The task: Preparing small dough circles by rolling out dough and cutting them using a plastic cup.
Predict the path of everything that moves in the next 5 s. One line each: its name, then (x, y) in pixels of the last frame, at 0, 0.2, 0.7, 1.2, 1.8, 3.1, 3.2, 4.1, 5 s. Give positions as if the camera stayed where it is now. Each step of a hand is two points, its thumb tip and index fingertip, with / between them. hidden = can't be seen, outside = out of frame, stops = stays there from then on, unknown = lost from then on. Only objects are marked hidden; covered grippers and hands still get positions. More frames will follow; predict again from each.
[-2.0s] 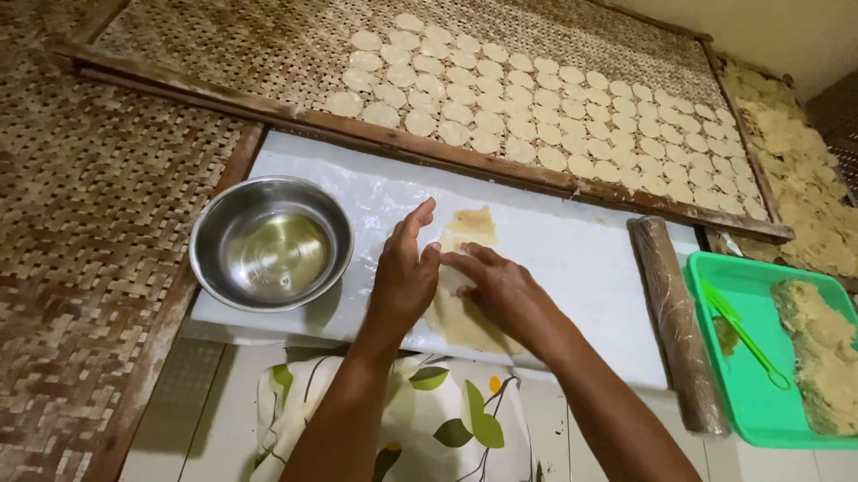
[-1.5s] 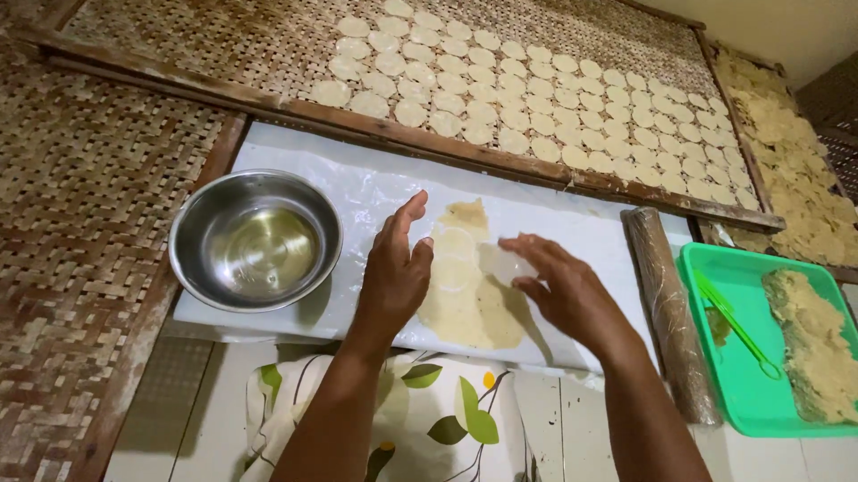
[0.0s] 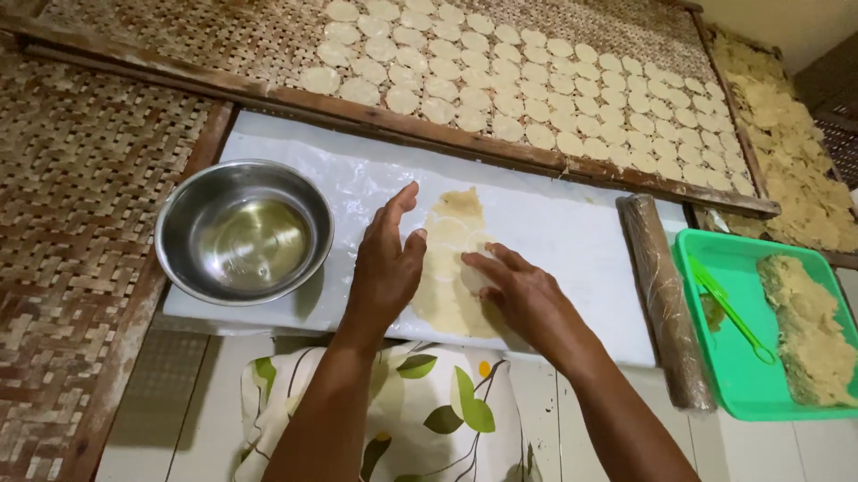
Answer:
small clear plastic cup: (476, 276) (477, 275) (478, 279) (579, 263) (485, 278) (481, 277) (484, 275) (446, 299) (445, 298)
right hand: (485, 295)/(464, 257) (486, 294)/(465, 254) (489, 295)/(469, 252) (589, 277)/(589, 236) (495, 302)/(474, 256) (490, 293)/(469, 254) (489, 296)/(469, 253) (452, 314)/(427, 275) (451, 315)/(428, 276)

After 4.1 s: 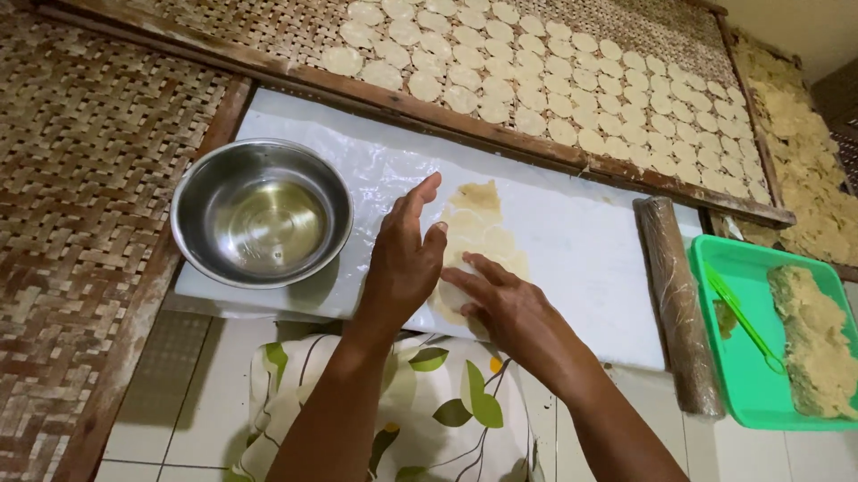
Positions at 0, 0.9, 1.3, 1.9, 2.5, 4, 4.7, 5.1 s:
small clear plastic cup: (460, 292) (459, 291) (574, 272) (504, 306) (496, 303) (602, 287) stops
right hand: (465, 308)/(441, 267) (464, 308)/(443, 268) (586, 291)/(584, 245) (510, 335)/(491, 286) (501, 324)/(483, 282) (603, 305)/(600, 265) (561, 239)/(541, 210) (476, 204)/(468, 183)

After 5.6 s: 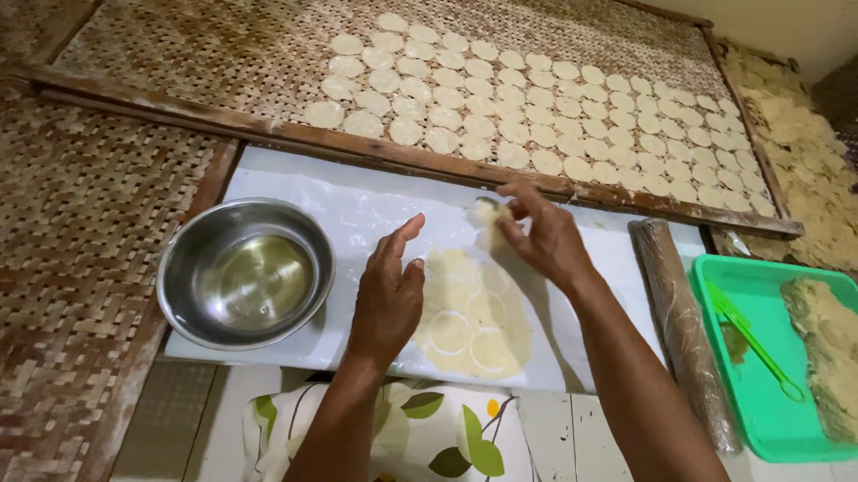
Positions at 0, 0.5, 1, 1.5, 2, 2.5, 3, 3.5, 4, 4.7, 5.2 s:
small flat dough scrap: (488, 221) (532, 228) (545, 237) stops
thin dough sheet trimmings: (479, 324) (479, 324) (479, 324) (479, 324) (479, 324) (479, 324) (472, 338) (470, 340) (449, 351) (451, 348) (440, 310)
left hand: (417, 263)/(419, 218) (424, 281)/(435, 241) (474, 294)/(452, 252) (468, 293)/(448, 252) (407, 284)/(419, 238) (401, 274)/(412, 224) stops
right hand: (502, 220)/(501, 195) (553, 236)/(523, 201) (324, 274)/(294, 271) (303, 246)/(291, 239) (516, 182)/(511, 178) (469, 256)/(441, 247) (447, 283)/(429, 277) (440, 295)/(437, 281) (435, 320)/(430, 307) (442, 301)/(435, 293) (442, 291)/(439, 280)

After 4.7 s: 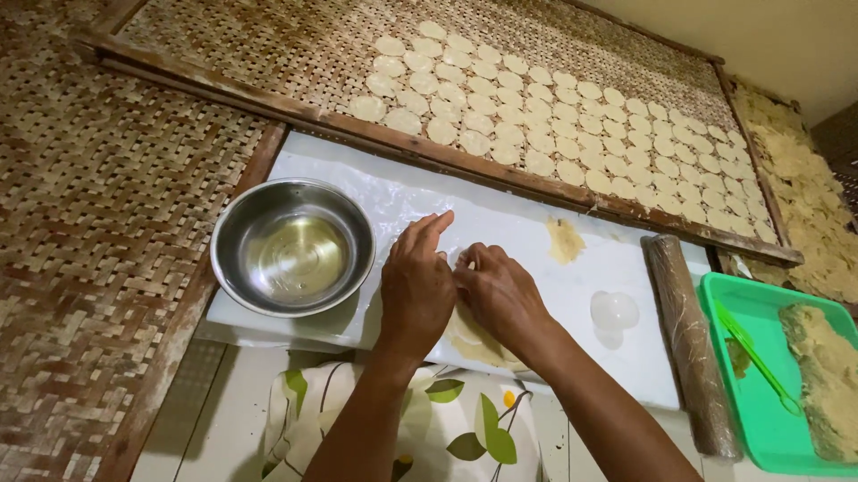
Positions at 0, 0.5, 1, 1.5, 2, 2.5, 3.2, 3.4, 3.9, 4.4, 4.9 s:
thin dough sheet trimmings: (473, 335) (470, 294) (463, 341) (478, 361) (491, 349) (509, 372) (536, 349) (536, 340) (552, 314) (534, 312) (564, 284)
right hand: (464, 291)/(457, 283) (469, 279)/(466, 268) (459, 327)/(444, 307) (482, 370)/(478, 356) (488, 373)/(455, 335) (513, 407)/(510, 379) (561, 371)/(550, 334) (527, 373)/(536, 345) (579, 308)/(584, 293) (538, 342)/(537, 326) (598, 285)/(603, 269)

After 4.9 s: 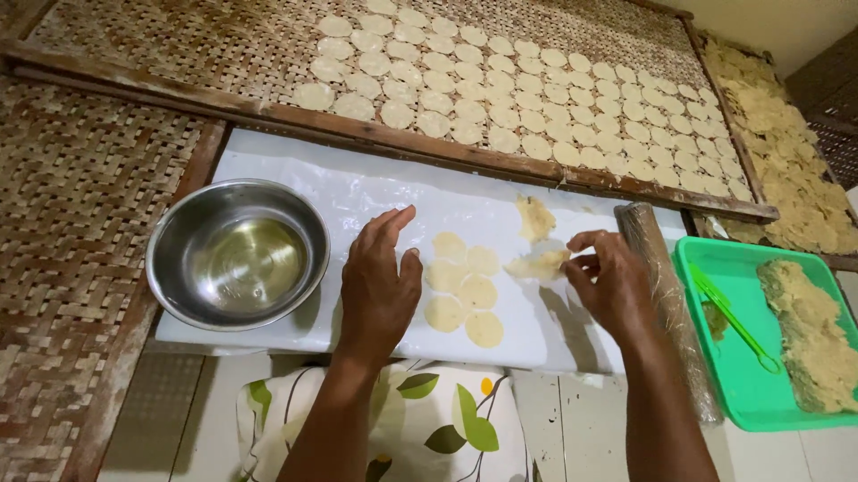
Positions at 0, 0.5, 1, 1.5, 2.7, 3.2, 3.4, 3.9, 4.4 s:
thin dough sheet trimmings: (536, 265) (542, 212) stops
left hand: (413, 254)/(407, 211) (415, 254)/(409, 212) (416, 256)/(411, 212) (418, 256)/(414, 214) (422, 259)/(417, 215) (425, 263)/(420, 218) stops
right hand: (569, 264)/(574, 248) (563, 201)/(554, 200) (565, 208)/(553, 203) (579, 213)/(568, 176) (554, 170)/(551, 163) (589, 207)/(565, 169) (570, 200)/(562, 174) (564, 191)/(564, 189) (567, 216)/(556, 180)

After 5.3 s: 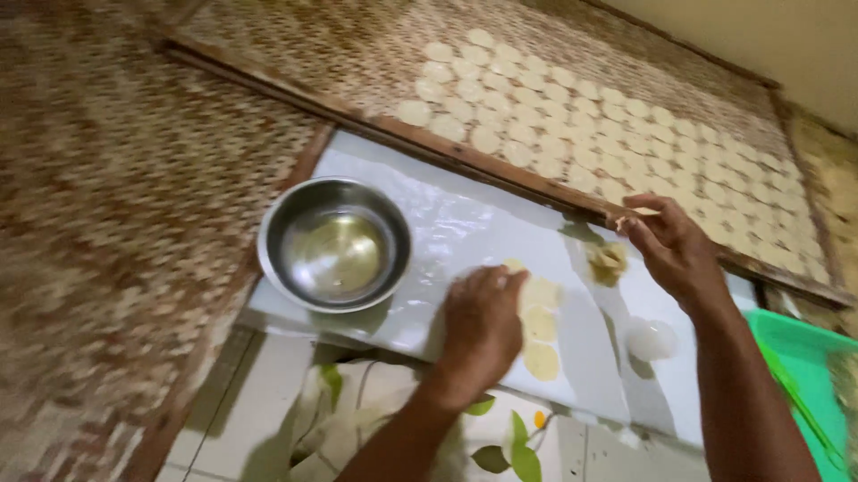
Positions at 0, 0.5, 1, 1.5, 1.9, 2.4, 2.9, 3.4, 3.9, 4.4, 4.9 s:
left hand: (507, 307)/(521, 274) (535, 331)/(532, 305) (527, 317)/(527, 279) (491, 300)/(501, 270) (486, 294)/(502, 261) (487, 298)/(500, 261) (490, 298)/(501, 262) stops
right hand: (629, 224)/(626, 209) (399, 259)/(363, 250) (382, 240)/(377, 228) (657, 232)/(646, 228) (601, 304)/(594, 295) (568, 316)/(539, 297) (568, 316)/(542, 294) (554, 313)/(540, 295) (558, 315)/(538, 297) (564, 310)/(563, 306) (549, 313)/(543, 301)

